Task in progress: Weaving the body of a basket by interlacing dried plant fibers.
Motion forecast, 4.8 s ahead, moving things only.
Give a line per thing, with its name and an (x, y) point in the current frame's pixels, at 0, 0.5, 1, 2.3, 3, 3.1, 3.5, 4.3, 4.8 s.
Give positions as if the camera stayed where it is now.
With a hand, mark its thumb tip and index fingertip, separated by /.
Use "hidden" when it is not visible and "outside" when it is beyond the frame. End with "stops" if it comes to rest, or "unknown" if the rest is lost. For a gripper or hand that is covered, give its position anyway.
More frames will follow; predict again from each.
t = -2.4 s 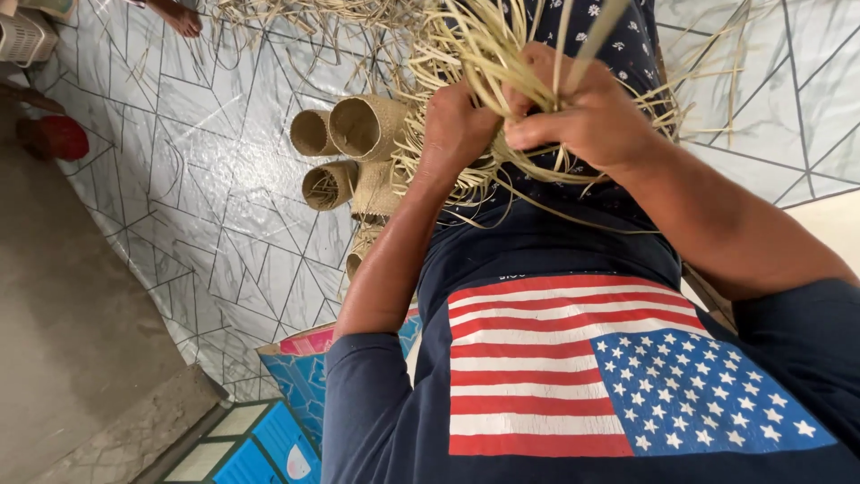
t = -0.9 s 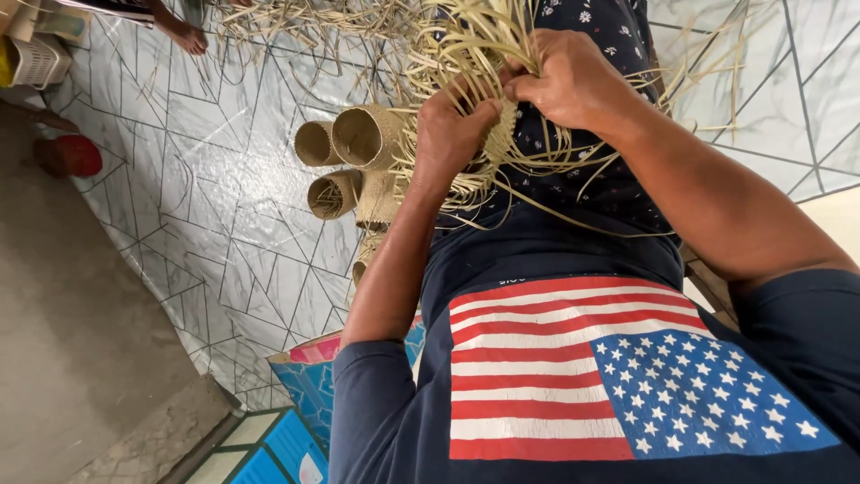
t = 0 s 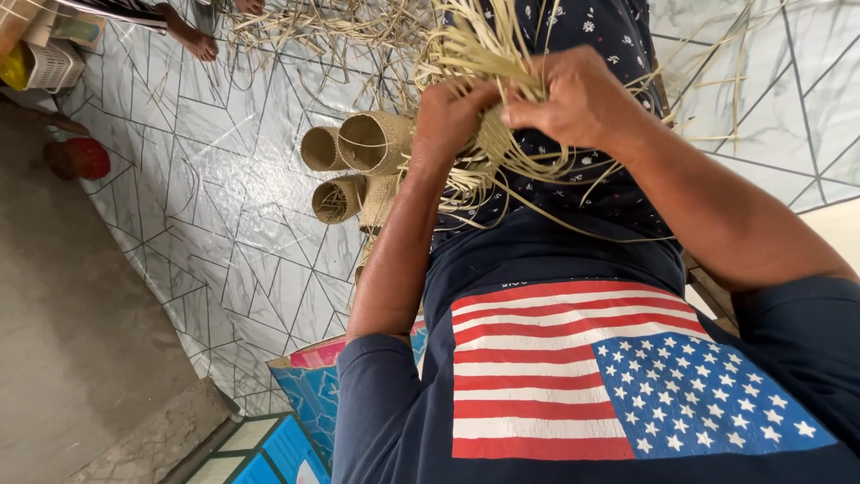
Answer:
partly woven basket with loose fiber strands: (492, 128) (499, 107) (508, 104) (486, 123) (467, 109) (489, 106) (499, 106) (491, 111) (493, 113)
left hand: (495, 87)/(493, 104) (508, 91)/(500, 102) (514, 99)/(506, 92) (486, 141)/(465, 143) (466, 125)/(458, 126) (486, 130)/(479, 132) (503, 105)/(498, 137) (507, 98)/(490, 92) (512, 100)/(482, 82)
right hand: (509, 116)/(520, 117) (671, 194)/(734, 160) (739, 327)/(742, 304) (489, 201)/(523, 179) (738, 94)/(727, 81) (854, 90)/(840, 59) (623, 107)/(607, 93) (513, 77)/(509, 72) (510, 78)/(509, 74)

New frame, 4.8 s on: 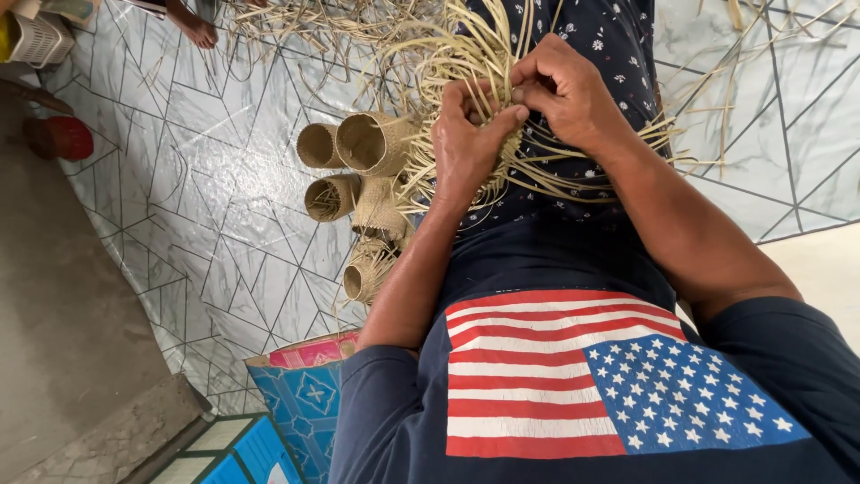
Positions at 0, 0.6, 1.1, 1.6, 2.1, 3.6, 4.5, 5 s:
partly woven basket with loose fiber strands: (500, 124) (498, 122) (510, 112) (490, 120) (494, 125) (510, 122) (512, 131) (536, 138)
left hand: (519, 112)/(490, 93) (515, 122)/(505, 120) (482, 119)/(483, 123) (532, 250)/(527, 238) (481, 130)/(470, 126) (483, 149)/(468, 135) (488, 144)/(487, 140) (527, 141)/(522, 140)
right hand: (518, 91)/(518, 88) (494, 141)/(509, 141) (487, 170)/(464, 164) (510, 139)/(518, 122) (518, 133)/(516, 133) (541, 114)/(540, 75) (546, 105)/(546, 70) (624, 57)/outside

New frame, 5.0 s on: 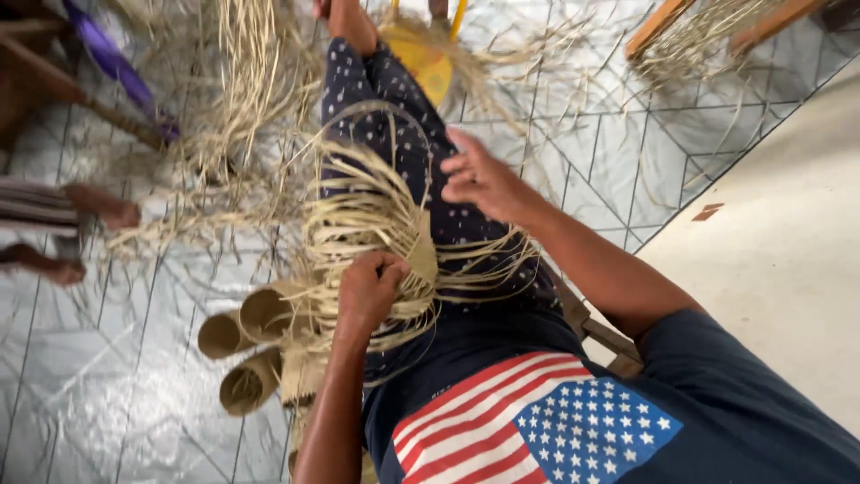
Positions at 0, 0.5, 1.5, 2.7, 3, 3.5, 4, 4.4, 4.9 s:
partly woven basket with loose fiber strands: (410, 262) (402, 261) (393, 274) (391, 280) (388, 279) stops
left hand: (404, 267)/(401, 267) (390, 271)/(391, 268) (384, 267)/(386, 261) (375, 267)/(374, 276) (370, 262)/(366, 277) (379, 271)/(376, 275) (378, 268)/(376, 272) (377, 268)/(375, 275) (371, 268)/(373, 272)

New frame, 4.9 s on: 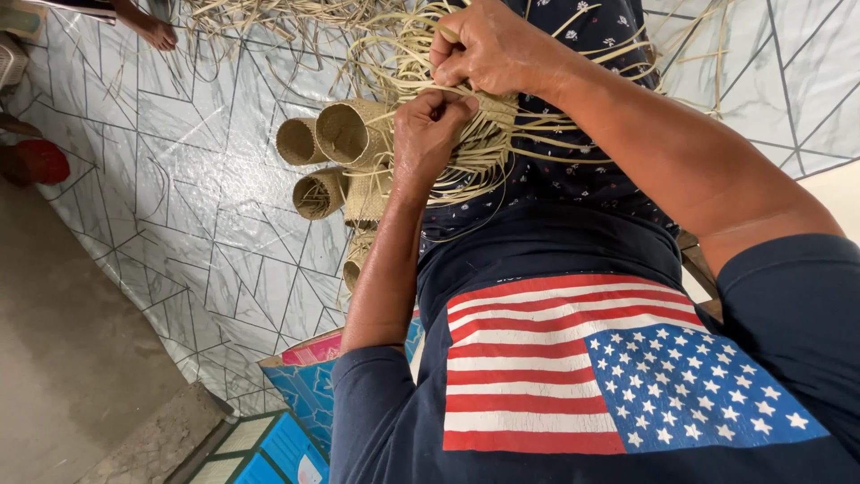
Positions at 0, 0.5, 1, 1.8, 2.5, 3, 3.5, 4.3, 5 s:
partly woven basket with loose fiber strands: (489, 116) (476, 96) (490, 100) (493, 104) (495, 105) (497, 109) (492, 115) (477, 111) (487, 107)
left hand: (471, 103)/(470, 110) (459, 97)/(466, 102) (473, 99)/(472, 109) (481, 96)/(483, 97) (487, 101)/(486, 107) (486, 100)/(487, 111) (484, 110)/(474, 122) (469, 97)/(468, 104) (477, 94)/(480, 105)
right hand: (438, 80)/(443, 73) (494, 122)/(504, 124) (498, 152)/(506, 148) outside (514, 113)/(519, 109) (511, 103)/(520, 110) (445, 37)/(441, 49) (497, 110)/(513, 106) (514, 109)/(522, 114)

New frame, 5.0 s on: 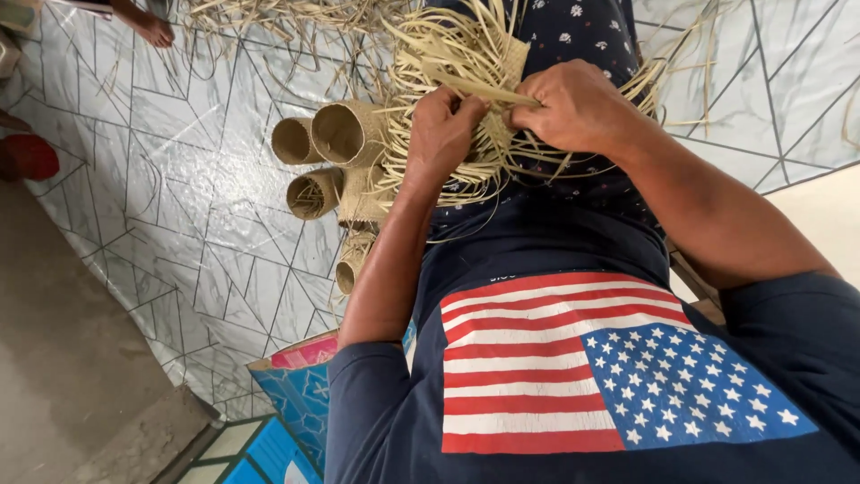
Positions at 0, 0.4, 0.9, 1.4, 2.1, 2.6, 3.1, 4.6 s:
partly woven basket with loose fiber strands: (489, 114) (498, 125) (495, 120) (485, 108) (490, 114) (497, 132) (499, 129) (500, 124)
left hand: (480, 101)/(482, 112) (490, 109)/(483, 113) (488, 110)/(480, 116) (469, 98)/(470, 99) (476, 98)/(483, 105) (497, 116)/(489, 123) (496, 105)/(487, 111) (498, 99)/(502, 103)
right hand: (515, 116)/(523, 122) (475, 59)/(477, 77) (490, 79)/(502, 70) (504, 133)/(522, 126) (509, 117)/(544, 121) (485, 48)/(485, 55) (506, 94)/(509, 89) (526, 107)/(524, 104)

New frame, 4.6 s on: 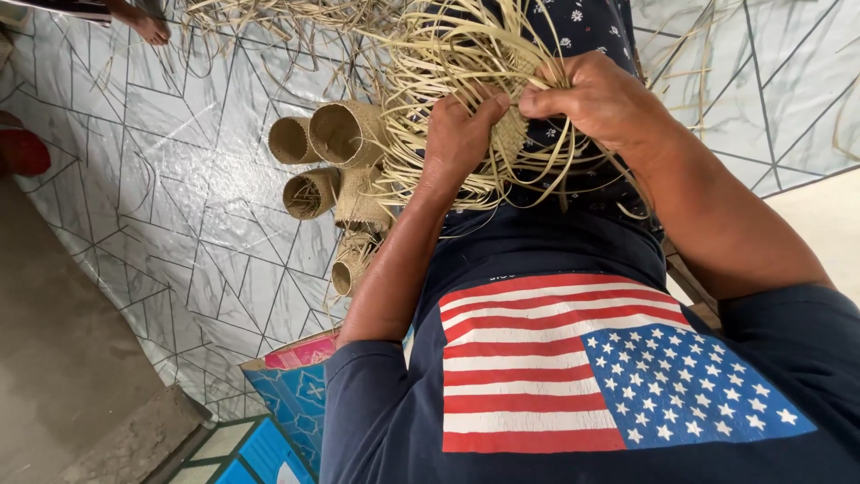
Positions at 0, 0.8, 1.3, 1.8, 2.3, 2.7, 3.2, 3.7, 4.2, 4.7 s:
partly woven basket with loose fiber strands: (500, 124) (504, 124) (494, 131) (496, 122) (494, 129) (497, 129) (492, 122) (494, 109) (486, 128) (483, 120)
left hand: (498, 99)/(502, 103) (503, 102)/(498, 96) (497, 112)/(496, 110) (492, 102)/(495, 104) (497, 105)/(498, 113) (494, 109)/(492, 105) (491, 89)/(486, 83) (502, 83)/(495, 80) (468, 21)/(467, 27) outside/(291, 9)
right hand: (526, 106)/(524, 103) (507, 85)/(503, 75) (518, 115)/(522, 96) (527, 125)/(525, 136) (498, 58)/(499, 64) (517, 89)/(510, 84) (503, 104)/(514, 97) (605, 49)/outside (487, 174)/(525, 163) (497, 164)/(527, 164)

